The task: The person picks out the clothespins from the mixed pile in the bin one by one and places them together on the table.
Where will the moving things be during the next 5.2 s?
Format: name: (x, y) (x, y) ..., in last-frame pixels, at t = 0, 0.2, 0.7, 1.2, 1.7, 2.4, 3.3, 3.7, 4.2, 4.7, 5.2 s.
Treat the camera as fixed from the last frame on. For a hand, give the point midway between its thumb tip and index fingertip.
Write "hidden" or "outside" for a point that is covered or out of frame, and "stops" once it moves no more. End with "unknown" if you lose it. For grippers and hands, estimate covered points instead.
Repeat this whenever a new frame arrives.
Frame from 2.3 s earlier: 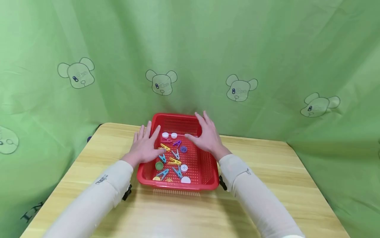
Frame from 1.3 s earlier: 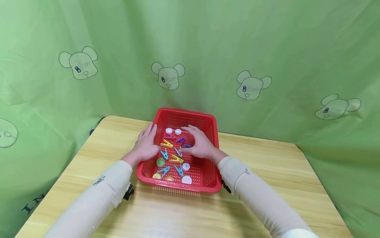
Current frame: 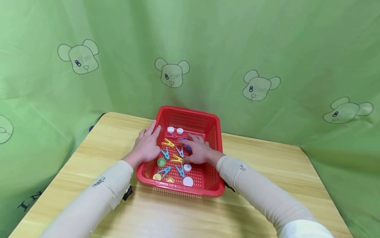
pale blue-white clothespin: (180, 152) (180, 152) (180, 152) (180, 152) (180, 152) (180, 152) (180, 141) (186, 136) (199, 131) (211, 130) (223, 131)
right hand: (189, 150) (189, 149) (190, 149) (190, 150) (190, 151) (191, 150) (192, 141) (197, 136) (211, 133) (222, 131) (233, 133)

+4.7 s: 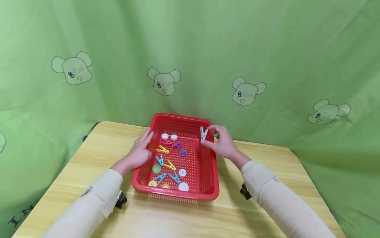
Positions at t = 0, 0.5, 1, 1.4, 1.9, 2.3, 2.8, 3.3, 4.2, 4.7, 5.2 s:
pale blue-white clothespin: (204, 134) (215, 135) (223, 139) (227, 144) (228, 150) stops
right hand: (214, 135) (225, 136) (232, 141) (237, 145) (238, 150) (237, 152) (236, 152) (235, 151) (239, 156) (239, 157) (239, 149)

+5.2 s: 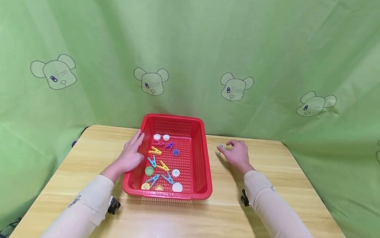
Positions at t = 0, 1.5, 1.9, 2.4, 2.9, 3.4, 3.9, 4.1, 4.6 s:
right hand: (231, 146) (196, 119) (188, 127) (181, 133) (182, 142) (181, 146) stops

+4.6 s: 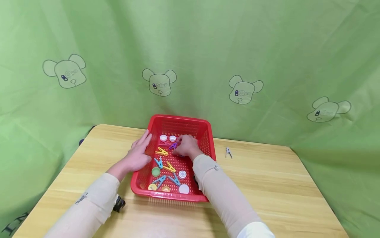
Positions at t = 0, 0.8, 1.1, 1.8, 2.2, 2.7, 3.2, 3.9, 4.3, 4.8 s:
purple clothespin: (173, 146) (177, 136) (180, 133) (189, 123) (200, 123) (214, 126) (226, 130) (236, 141) (238, 145) (239, 148)
right hand: (184, 147) (188, 138) (191, 136) (200, 126) (211, 126) (224, 128) (235, 134) (245, 144) (246, 146) (249, 149)

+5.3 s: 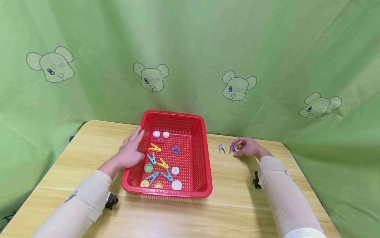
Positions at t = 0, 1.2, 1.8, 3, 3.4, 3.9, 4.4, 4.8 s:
right hand: (242, 149) (238, 142) (220, 129) (183, 123) (177, 128) (177, 135) (173, 138) (170, 138)

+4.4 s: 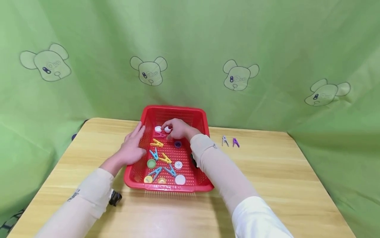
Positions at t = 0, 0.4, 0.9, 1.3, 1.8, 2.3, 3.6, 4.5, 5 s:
pink clothespin: (160, 136) (160, 136) (160, 136) (160, 135) (160, 136) (160, 136) (162, 132) (175, 122) (193, 121)
right hand: (174, 133) (172, 133) (170, 134) (169, 134) (169, 136) (169, 136) (172, 133) (186, 124) (203, 123)

